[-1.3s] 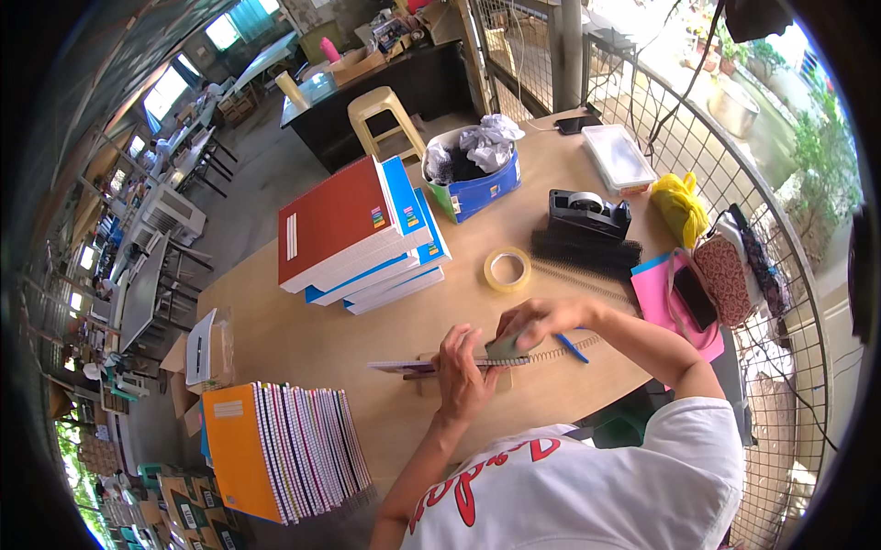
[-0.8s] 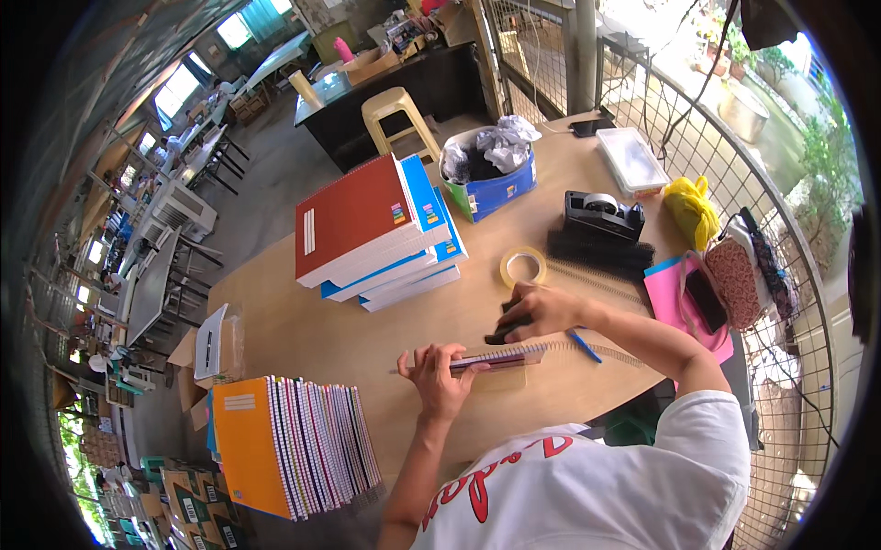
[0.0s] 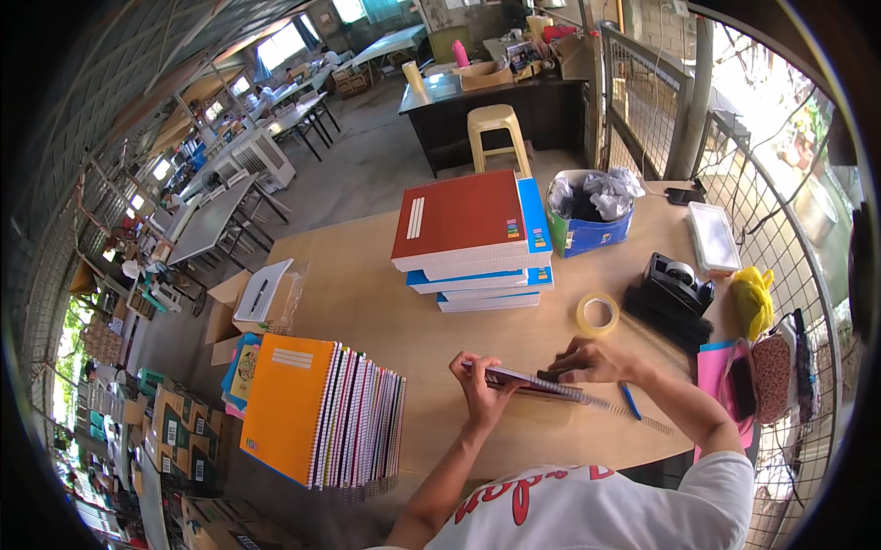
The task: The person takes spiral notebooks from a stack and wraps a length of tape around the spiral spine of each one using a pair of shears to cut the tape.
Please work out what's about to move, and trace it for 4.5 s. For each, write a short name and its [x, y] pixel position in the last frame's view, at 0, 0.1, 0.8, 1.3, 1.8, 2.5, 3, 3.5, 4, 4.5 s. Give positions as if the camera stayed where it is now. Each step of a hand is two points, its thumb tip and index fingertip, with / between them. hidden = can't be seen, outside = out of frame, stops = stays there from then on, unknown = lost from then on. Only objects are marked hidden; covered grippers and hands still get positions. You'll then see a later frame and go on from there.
small gray-green pad: [556, 371] [564, 360] [524, 367] [511, 353] [489, 349] [495, 361] stops
blue-handled shears: [629, 399] [629, 399] [629, 399] [629, 399] [629, 399] [629, 399] [629, 399] [516, 350] [528, 361] [537, 371]
left hand: [529, 380]/[495, 364] [528, 382]/[495, 365] [529, 384]/[486, 357] [481, 366]/[468, 359] [479, 367]/[457, 349] [478, 371]/[457, 351] [483, 375]/[473, 361] [482, 364]/[477, 356] [485, 365]/[480, 356] [492, 367]/[482, 353]
right hand: [572, 370]/[556, 366] [574, 358]/[555, 360] [532, 379]/[527, 363] [518, 367]/[505, 350] [499, 354]/[485, 350] [498, 368]/[496, 365] [603, 367]/[617, 349] [528, 362]/[516, 332] [493, 363]/[492, 358] [553, 387]/[552, 368]

